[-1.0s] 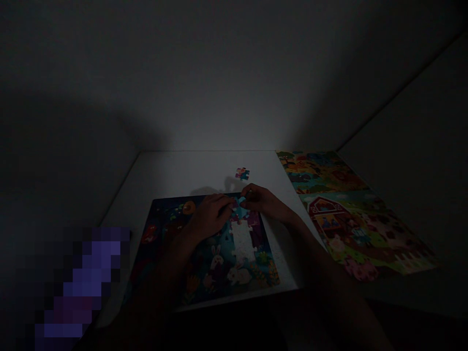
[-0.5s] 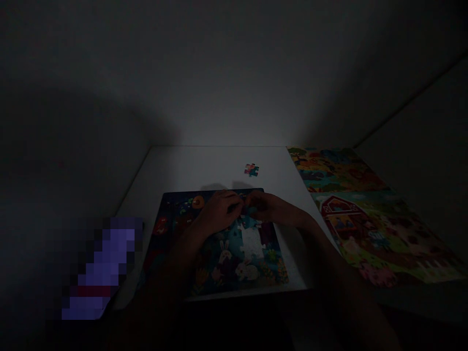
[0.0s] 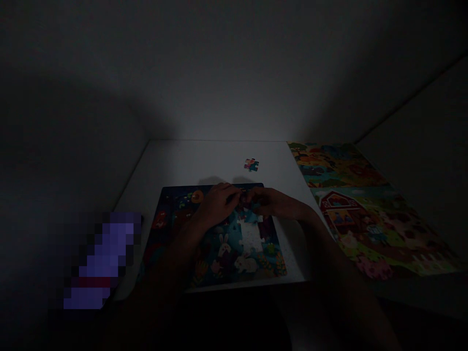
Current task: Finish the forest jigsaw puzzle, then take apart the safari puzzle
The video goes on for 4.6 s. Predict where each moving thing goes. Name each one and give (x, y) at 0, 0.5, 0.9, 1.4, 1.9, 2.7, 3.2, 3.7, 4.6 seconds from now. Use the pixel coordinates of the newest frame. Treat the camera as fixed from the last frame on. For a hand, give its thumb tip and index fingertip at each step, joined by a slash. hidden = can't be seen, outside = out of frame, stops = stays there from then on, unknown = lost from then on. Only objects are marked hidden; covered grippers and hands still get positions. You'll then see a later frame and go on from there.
light blue jigsaw piece: (247, 215) (249, 233) (249, 233) (245, 220) (245, 220) (249, 233) (251, 241) stops
right hand: (257, 214)/(248, 205) (256, 229)/(247, 222) (256, 228)/(247, 222) (254, 223)/(250, 212) (254, 224)/(249, 213) (253, 230)/(246, 224) (255, 238)/(247, 232) (257, 238)/(247, 235) (254, 240)/(246, 236)

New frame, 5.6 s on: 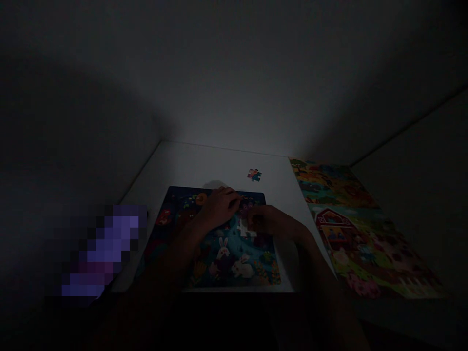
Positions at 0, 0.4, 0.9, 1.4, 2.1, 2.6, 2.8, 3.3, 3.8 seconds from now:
pink and teal jigsaw piece: (254, 175) (254, 175) (254, 175) (262, 182) (250, 185) (241, 195) (242, 198) (247, 204) (249, 226)
left hand: (238, 201)/(241, 202) (231, 198)/(235, 194) (231, 198)/(234, 193) (232, 198)/(235, 194) (236, 199)/(238, 194) (241, 205)/(239, 191) (242, 208)/(240, 196) (244, 207)/(242, 209) (241, 198)/(239, 206)
right hand: (250, 225)/(251, 224) (266, 186)/(266, 182) (251, 179)/(255, 172) (257, 185)/(265, 181) (250, 187)/(250, 176) (241, 197)/(240, 188) (243, 200)/(241, 192) (247, 210)/(244, 203) (248, 221)/(245, 215)

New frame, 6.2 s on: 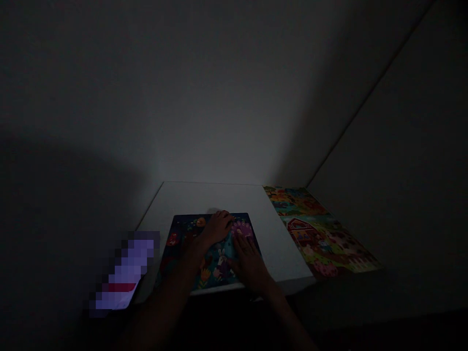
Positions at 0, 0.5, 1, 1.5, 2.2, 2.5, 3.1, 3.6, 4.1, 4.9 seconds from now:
left hand: (231, 224)/(233, 221) (213, 235)/(218, 224) (193, 254)/(196, 239) (158, 251)/(146, 234) (142, 275)/(125, 257) (139, 275)/(125, 263) (139, 277)/(129, 262) (161, 265)/(151, 247) (192, 272)/(195, 250) (189, 289)/(194, 256)
right hand: (227, 261)/(231, 238) (226, 256)/(232, 235) (227, 252)/(233, 234) (229, 256)/(232, 238) (232, 261)/(233, 240) (237, 264)/(229, 254) (232, 261)/(235, 240) (230, 258)/(234, 238) (229, 255)/(234, 236) (232, 254)/(235, 235)

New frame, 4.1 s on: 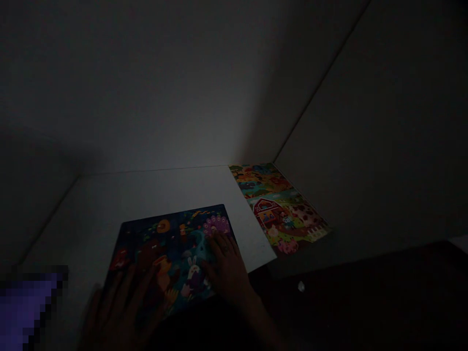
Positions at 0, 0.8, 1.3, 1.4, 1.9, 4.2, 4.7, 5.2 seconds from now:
yellow safari puzzle: (260, 178) (260, 178) (260, 178) (260, 178) (260, 178) (260, 178) (254, 181) (234, 182)
left hand: (151, 301)/(153, 270) (151, 319)/(152, 279) (144, 321)/(152, 284) (141, 320)/(151, 284) (152, 325)/(153, 283) unknown
right hand: (200, 264)/(205, 238) (204, 263)/(206, 238) (231, 200)/(234, 196) (235, 189)/(239, 186) (209, 237)/(211, 217) (239, 229)/(241, 221) (241, 179)/(250, 174) (214, 183)/(233, 179)

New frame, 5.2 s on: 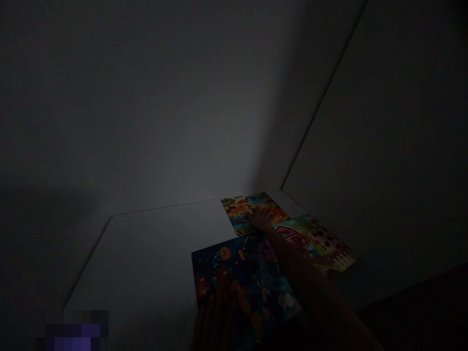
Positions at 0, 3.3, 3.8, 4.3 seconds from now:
dark blue forest puzzle: (241, 285) (241, 285) (239, 279) (257, 274)
yellow safari puzzle: (253, 213) (213, 223) stops
farm puzzle with red barn: (316, 245) (273, 208) stops
right hand: (248, 212)/(260, 208) (272, 203)/(276, 201) (262, 254)/(261, 236) (273, 258)/(273, 238)

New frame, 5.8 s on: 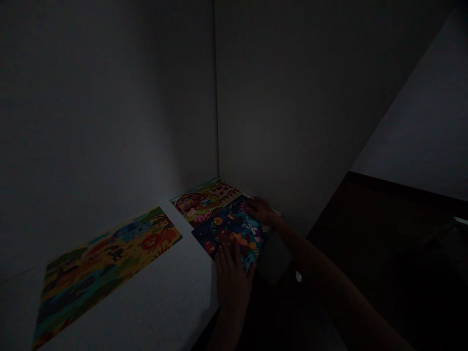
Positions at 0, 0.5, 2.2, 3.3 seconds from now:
yellow safari puzzle: (113, 259) (113, 259) (116, 261) (108, 311)
left hand: (248, 261)/(235, 244) (253, 259)/(237, 241) (123, 285)/(109, 274) outside/(100, 334)

